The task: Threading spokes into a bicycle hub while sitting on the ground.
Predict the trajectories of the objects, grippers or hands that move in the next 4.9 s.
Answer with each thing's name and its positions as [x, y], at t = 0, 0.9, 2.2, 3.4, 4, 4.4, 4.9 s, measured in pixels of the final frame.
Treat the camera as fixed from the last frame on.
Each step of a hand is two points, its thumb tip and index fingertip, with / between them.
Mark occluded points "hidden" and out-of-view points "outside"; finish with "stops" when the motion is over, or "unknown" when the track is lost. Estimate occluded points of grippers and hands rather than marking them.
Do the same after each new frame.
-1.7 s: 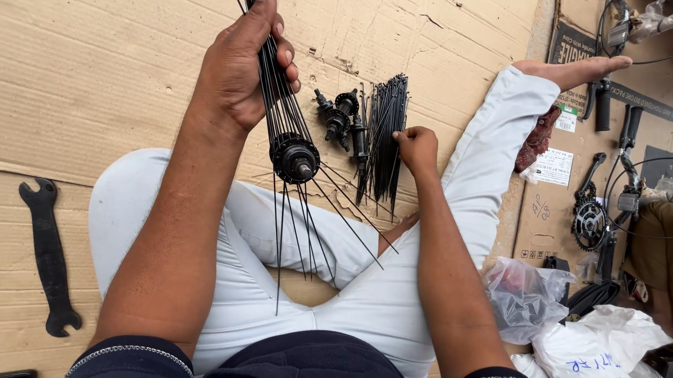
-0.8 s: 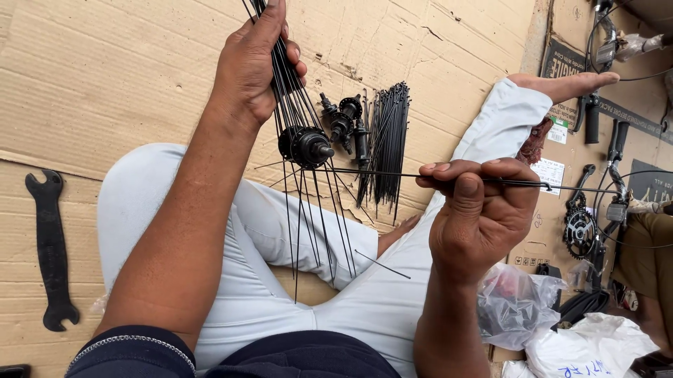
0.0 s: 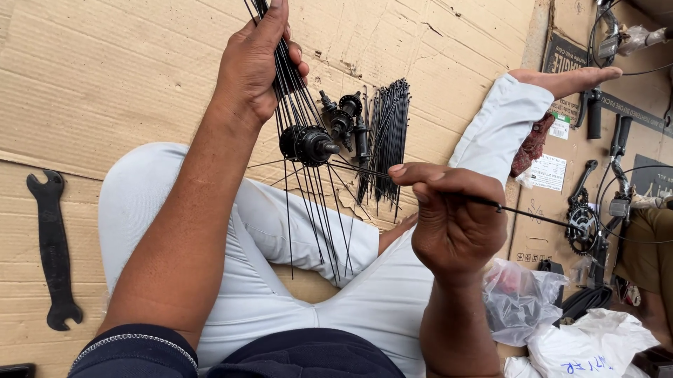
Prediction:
black bicycle hub with spokes: [306, 145] [308, 146] [286, 143] [295, 141] [302, 144] [302, 145] [307, 159]
small bunch of black spokes: [457, 195] [442, 157] hidden hidden hidden hidden hidden
single black spoke: hidden hidden [375, 240] [450, 171] [410, 154] [412, 154] hidden
left hand: [277, 1]/[284, 36] [282, 6]/[287, 37] outside/[266, 21] [273, 3]/[276, 27] [282, 7]/[284, 30] [281, 9]/[284, 30] outside/[287, 17]
right hand: [422, 183]/[441, 177] [394, 157]/[410, 149] [386, 225]/[379, 220] [408, 162]/[399, 153] [365, 152]/[360, 145] [365, 156]/[359, 147] [418, 127]/[424, 130]

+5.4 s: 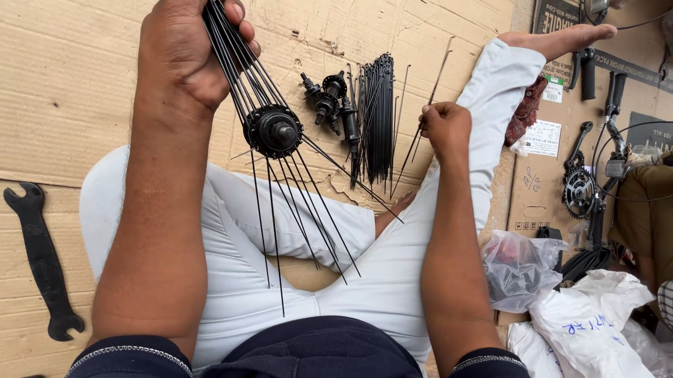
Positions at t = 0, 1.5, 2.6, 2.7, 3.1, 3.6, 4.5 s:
black bicycle hub with spokes: [272, 131] [273, 107] [290, 95] [292, 97] [296, 95] [295, 98] [303, 121]
small bunch of black spokes: [426, 113] [452, 147] [414, 141] [413, 141] [464, 184] [444, 138] hidden
right hand: [428, 105]/[427, 108] [438, 145]/[468, 142] [368, 135]/[382, 128] [372, 133]/[386, 126] [402, 147]/[407, 143] [382, 124]/[386, 115] [328, 199]/[410, 101]

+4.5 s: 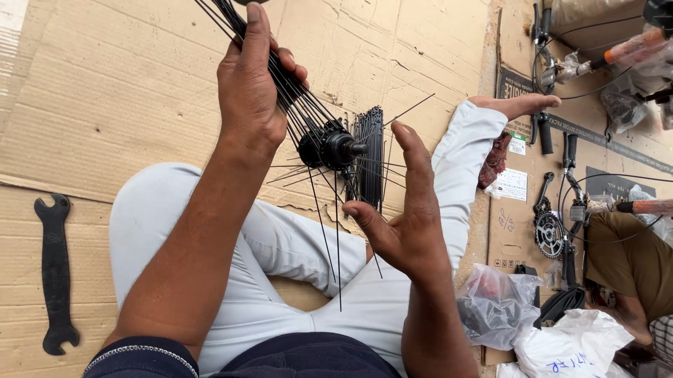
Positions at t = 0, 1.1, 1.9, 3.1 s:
black bicycle hub with spokes: [327, 148] [527, 305] outside outside
left hand: [254, 13]/[271, 45] outside/[643, 118] unknown
right hand: [350, 203]/[413, 130] [417, 204]/[388, 180] [357, 251]/[312, 240] [215, 264]/[169, 254]

